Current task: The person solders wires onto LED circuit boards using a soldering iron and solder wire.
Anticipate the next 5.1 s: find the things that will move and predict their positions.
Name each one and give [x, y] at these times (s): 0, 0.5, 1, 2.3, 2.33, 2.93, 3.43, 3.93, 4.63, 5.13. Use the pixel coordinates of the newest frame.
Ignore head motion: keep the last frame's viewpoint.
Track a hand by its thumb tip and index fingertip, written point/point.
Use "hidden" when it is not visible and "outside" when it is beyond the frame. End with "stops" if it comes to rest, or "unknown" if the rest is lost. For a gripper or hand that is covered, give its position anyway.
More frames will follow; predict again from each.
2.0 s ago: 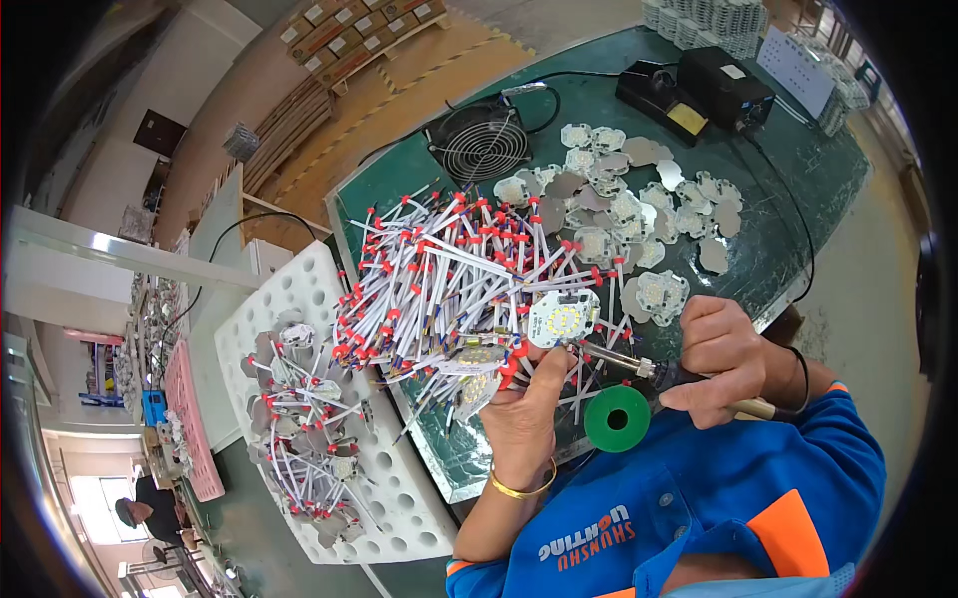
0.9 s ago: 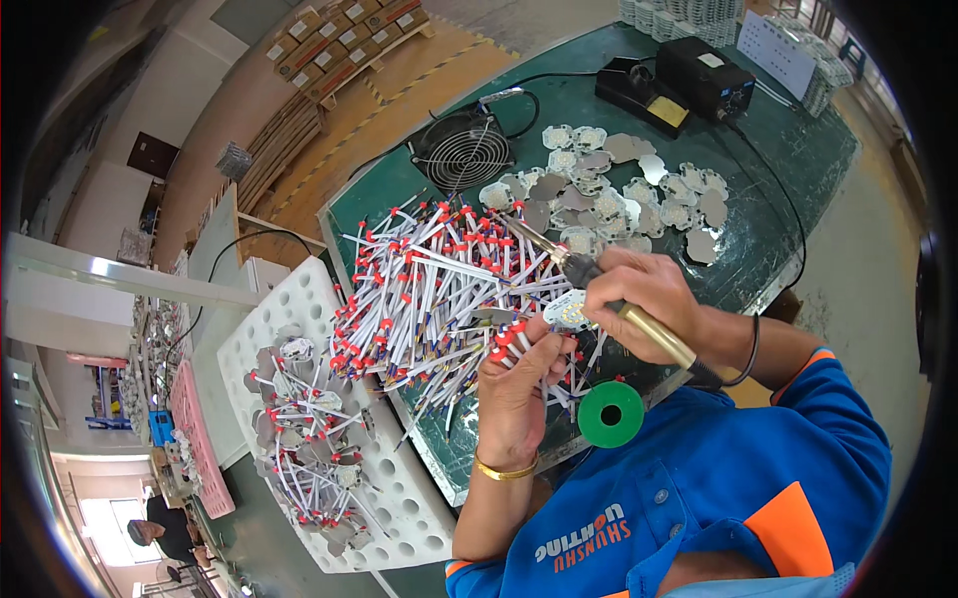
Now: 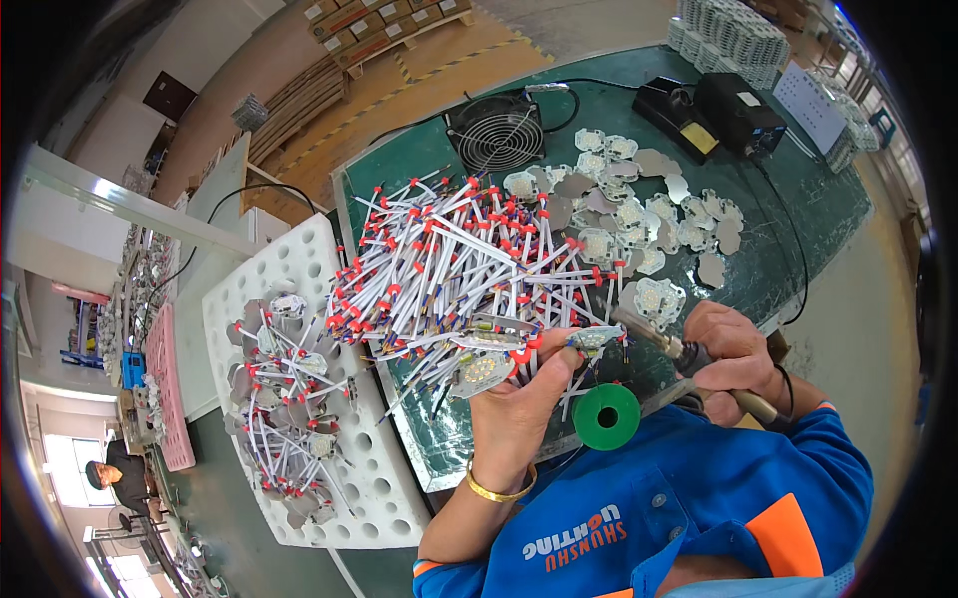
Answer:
soldering iron: [695, 360] [679, 381] [671, 369] [644, 303] [647, 298] [662, 287] [691, 272] [686, 284] [653, 264] [641, 258]
bunch of wired LED boards: [500, 359] [501, 359] [501, 349] [548, 331] [549, 328] [550, 320] [603, 305] [531, 326] [511, 326] [530, 322]
white LED board: [594, 336] [601, 342] [594, 331] [611, 339] [613, 335] [537, 335] [609, 321] hidden hidden hidden
white LED board: [653, 302] [653, 302] [653, 302] hidden hidden [651, 295] [670, 307] [651, 308] [609, 296] [595, 284]
white wire with red plug: hidden hidden hidden hidden hidden hidden hidden [560, 354] [546, 367] [565, 364]
left hand: [567, 358]/[565, 335] [573, 362]/[568, 337] [565, 350]/[559, 328] [572, 325]/[588, 337] [566, 323]/[583, 338] [591, 329]/[589, 315] [613, 330]/[609, 308] [558, 354]/[569, 314] [547, 331]/[557, 313] [563, 329]/[577, 320]
right hand: [703, 398]/[692, 381] [690, 392]/[679, 403] [684, 378]/[669, 388] [624, 325]/[635, 308] [630, 317]/[639, 301] [655, 317]/[656, 292] [682, 291]/[686, 281] [651, 329]/[673, 292] [622, 293]/[640, 265] [608, 284]/[628, 259]

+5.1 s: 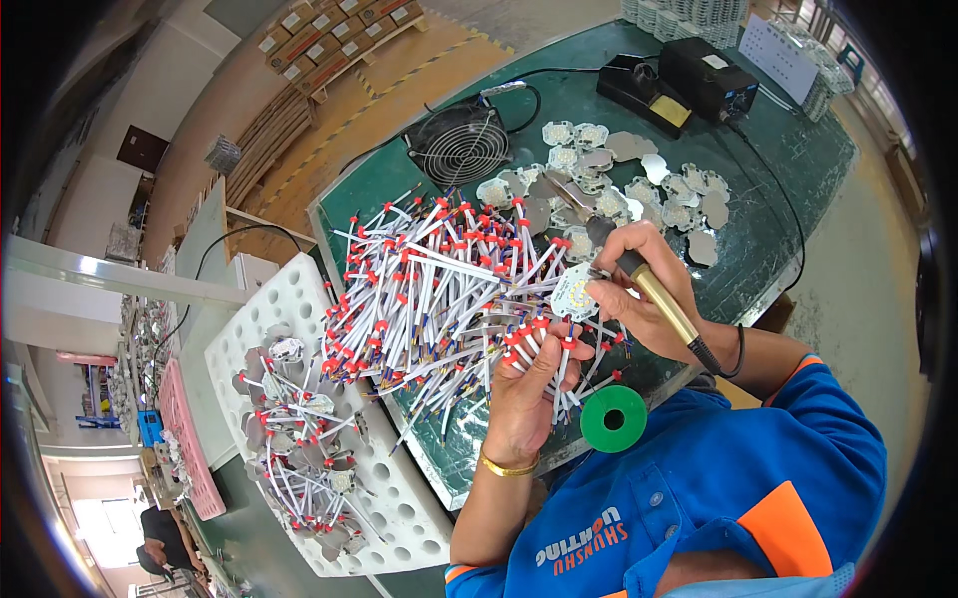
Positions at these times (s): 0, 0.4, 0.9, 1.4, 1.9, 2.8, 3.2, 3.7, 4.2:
soldering iron: [623, 256] [630, 257] [633, 268] [637, 278] [622, 287] [613, 301] [680, 348] [688, 395] [679, 381]
bunch of wired LED boards: [519, 338] [523, 337] [526, 341] [525, 349] [516, 364] [512, 365] [499, 385] [499, 383] [497, 376]
white LED board: [578, 292] [582, 290] [586, 297] [594, 303] [580, 315] [573, 326] [550, 337] [556, 333] [553, 328]
white wire with red plug: [561, 374] [569, 355] [574, 354] [569, 354] [575, 373] [573, 372] hidden hidden hidden
left hand: [554, 340]/[567, 327] [563, 344]/[571, 326] [575, 348]/[575, 334] [573, 350]/[572, 342] [576, 349]/[556, 335] [569, 354]/[558, 347] [550, 369]/[543, 366] [552, 362]/[544, 361] [552, 356]/[545, 353]
right hand: [592, 288]/[609, 260] [598, 290]/[613, 263] [604, 300]/[621, 277] [610, 302]/[624, 285] [600, 312]/[611, 288] [594, 334]/[600, 311] [686, 416]/[671, 364] [693, 400]/[682, 415] [686, 384]/[674, 399]

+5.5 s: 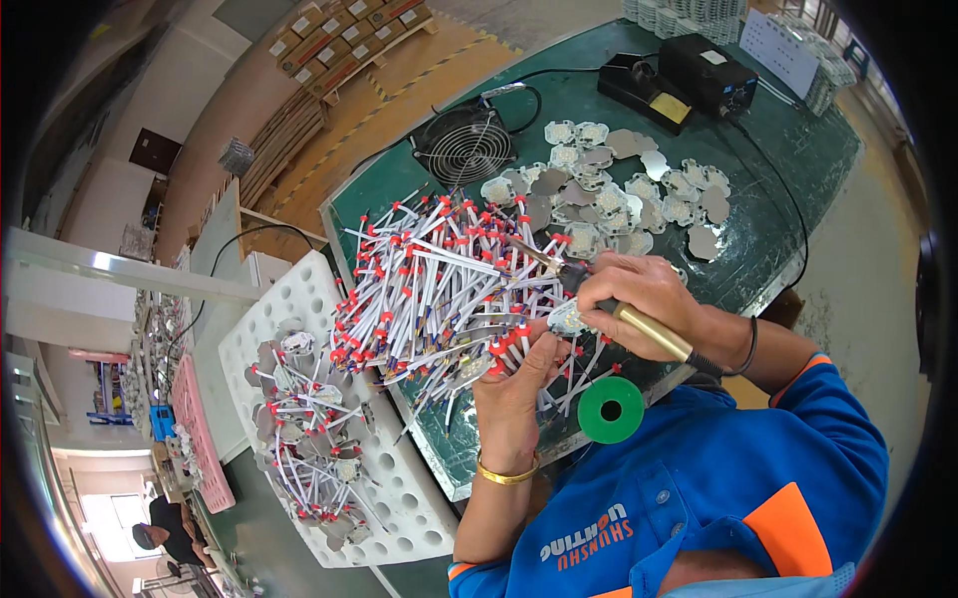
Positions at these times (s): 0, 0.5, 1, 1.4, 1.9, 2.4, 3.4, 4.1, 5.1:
soldering iron: [599, 296] [619, 309] [683, 357] [682, 378] [673, 373] [665, 330] [650, 334] [658, 353] [619, 300]
bunch of wired LED boards: [503, 347] [513, 347] [509, 376] [510, 379] [506, 367] [516, 352] [512, 346] [511, 343] [512, 338]
white LED board: [570, 317] [582, 322] [590, 345] [597, 349] [590, 342] [589, 337] [575, 325] stops
left hand: [544, 338]/[540, 325] [556, 341]/[556, 324] [569, 367]/[556, 344] [568, 373]/[559, 349] [561, 361]/[553, 341] [559, 347]/[557, 332] [545, 337]/[551, 326] stops
right hand: [591, 315]/[588, 303] [595, 333]/[607, 322] [696, 381]/[686, 375] [693, 384]/[679, 396] [682, 374]/[664, 391] [658, 350]/[648, 343] [646, 352]/[639, 339] [658, 363]/[650, 370] [605, 325]/[607, 305]

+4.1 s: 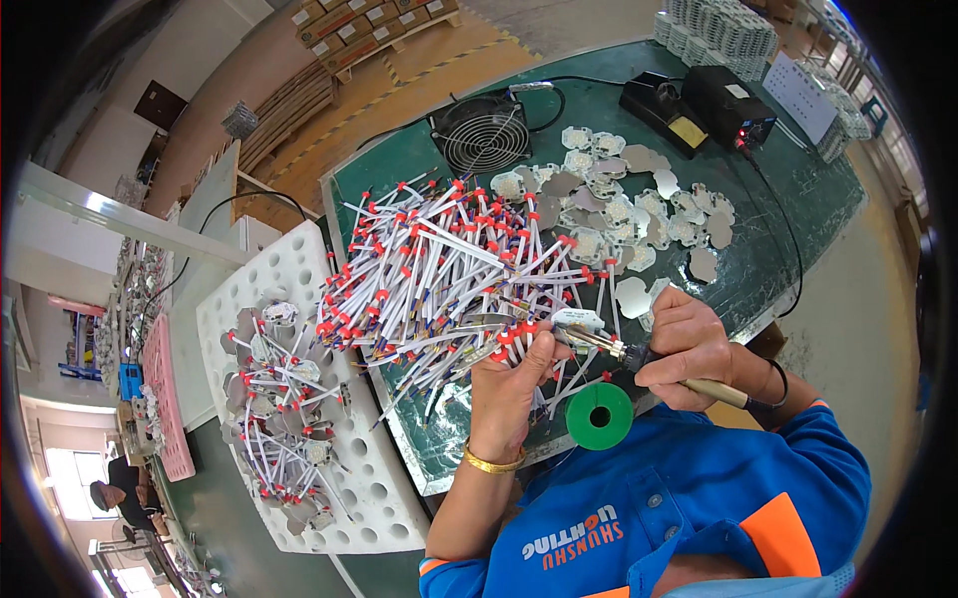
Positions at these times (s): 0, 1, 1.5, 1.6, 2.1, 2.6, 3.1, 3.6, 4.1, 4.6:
soldering iron: [656, 363] [623, 307] [621, 304] [623, 306] [643, 271] [660, 306] [657, 302] [661, 272] [685, 270] [670, 288]
bunch of wired LED boards: [507, 338] [509, 332] [505, 329] [504, 328] [521, 315] [453, 394] [183, 442] hidden hidden hidden
white LED board: [632, 298] hidden hidden hidden hidden hidden hidden [636, 277] [654, 285] [635, 308]
white wire with red plug: hidden hidden hidden hidden hidden hidden hidden hidden [589, 361] [565, 355]
left hand: [547, 334]/[551, 326] [548, 328]/[553, 322] [545, 331]/[550, 321] [540, 329]/[547, 321] [516, 315]/[542, 331] [484, 394]/[484, 368] [202, 426]/[196, 415] [238, 382]/[220, 370] [579, 364]/[582, 350] [572, 354]/[575, 330]
right hand: [654, 374]/[647, 379] [605, 329]/[612, 310] [607, 323]/[612, 310] [607, 326]/[611, 312] [620, 284]/[625, 272] [642, 316]/[643, 282] [652, 299]/[642, 279] [657, 274]/[649, 260] [675, 283]/[677, 265] [644, 313]/[658, 286]

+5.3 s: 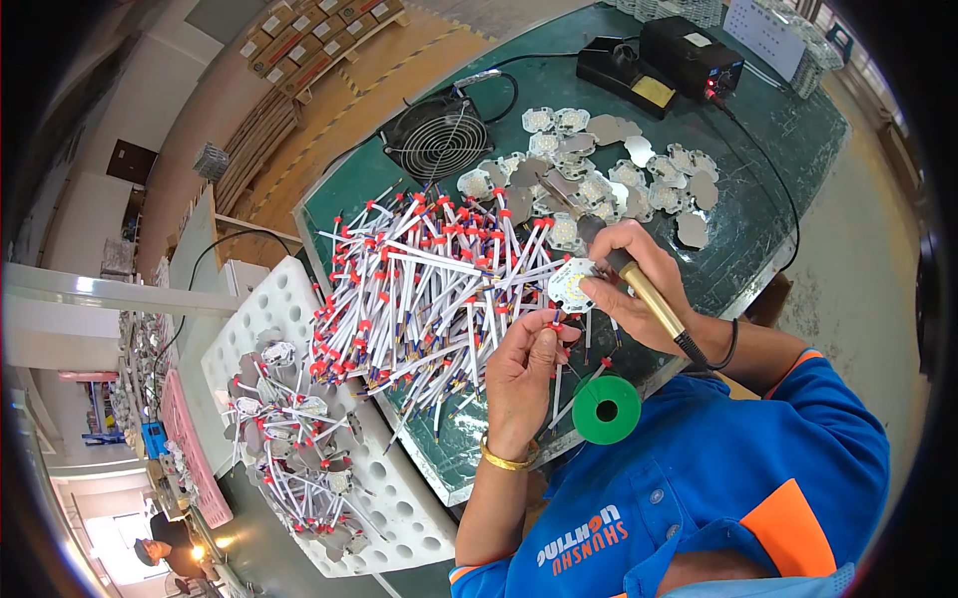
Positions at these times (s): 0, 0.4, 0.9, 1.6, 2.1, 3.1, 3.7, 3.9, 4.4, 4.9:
soldering iron: [611, 256] [611, 265] [607, 292] [578, 296] [616, 269] [656, 367] [653, 361] [647, 364] [610, 279] [593, 297]
white LED board: [573, 286] [570, 288] [572, 306] [553, 322] [526, 313] [535, 318] [533, 314] [532, 309] [557, 310] [563, 317]
left hand: [551, 329]/[556, 313] [552, 327]/[565, 319] [549, 327]/[555, 322] [547, 343]/[548, 334] [524, 344]/[530, 345] [536, 346]/[540, 351] [535, 342]/[540, 342] [534, 340]/[539, 337] [554, 340]/[561, 342] [541, 343]/[550, 327]
right hand: [587, 283]/[600, 253] [586, 289]/[596, 264] [594, 309]/[589, 299] [571, 322]/[565, 301] [592, 316]/[600, 290] [663, 372]/[649, 384] [661, 364]/[646, 379] [658, 362]/[641, 377] [602, 309]/[601, 292] [578, 316]/[584, 306]

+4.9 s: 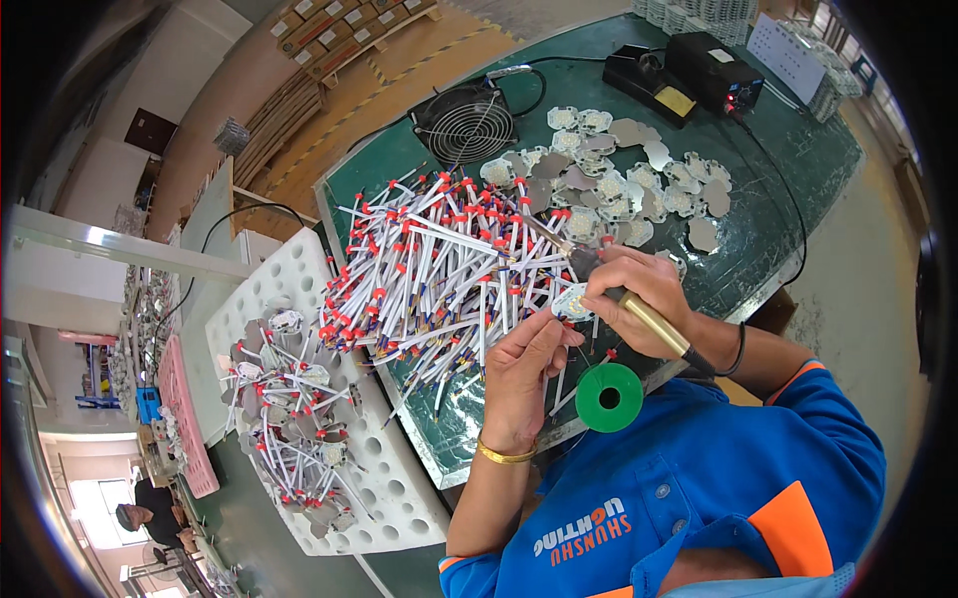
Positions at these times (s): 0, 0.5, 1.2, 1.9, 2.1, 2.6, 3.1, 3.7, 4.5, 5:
soldering iron: [606, 284] [621, 289] [653, 289] [677, 354] [673, 351] [665, 342] [672, 332] [629, 292] [686, 253] [680, 266]
white LED board: [575, 302] [582, 298] [573, 310] [589, 324] [589, 322] [583, 320] [582, 322] [598, 326] [563, 280] [640, 276]
white wire with red plug: [563, 366] [556, 363] [559, 373] [562, 376] [562, 374] [558, 375] [560, 374] [560, 375] [568, 333] [616, 302]
left hand: [552, 326]/[561, 312] [554, 319]/[563, 303] [547, 327]/[549, 310] [561, 339]/[564, 322] [562, 338]/[565, 321] [554, 330]/[558, 314] [555, 327]/[559, 314] [563, 321]/[573, 316] [590, 318]/[595, 305] [623, 318]/[624, 297]
right hand: [590, 302]/[597, 291] [590, 304]/[609, 297] [639, 321]/[643, 299] [679, 362]/[663, 364] [677, 358]/[660, 363] [667, 342]/[651, 346] [671, 344]/[661, 340] [618, 318]/[625, 303] [674, 275]/[679, 253] [673, 304]/[674, 272]

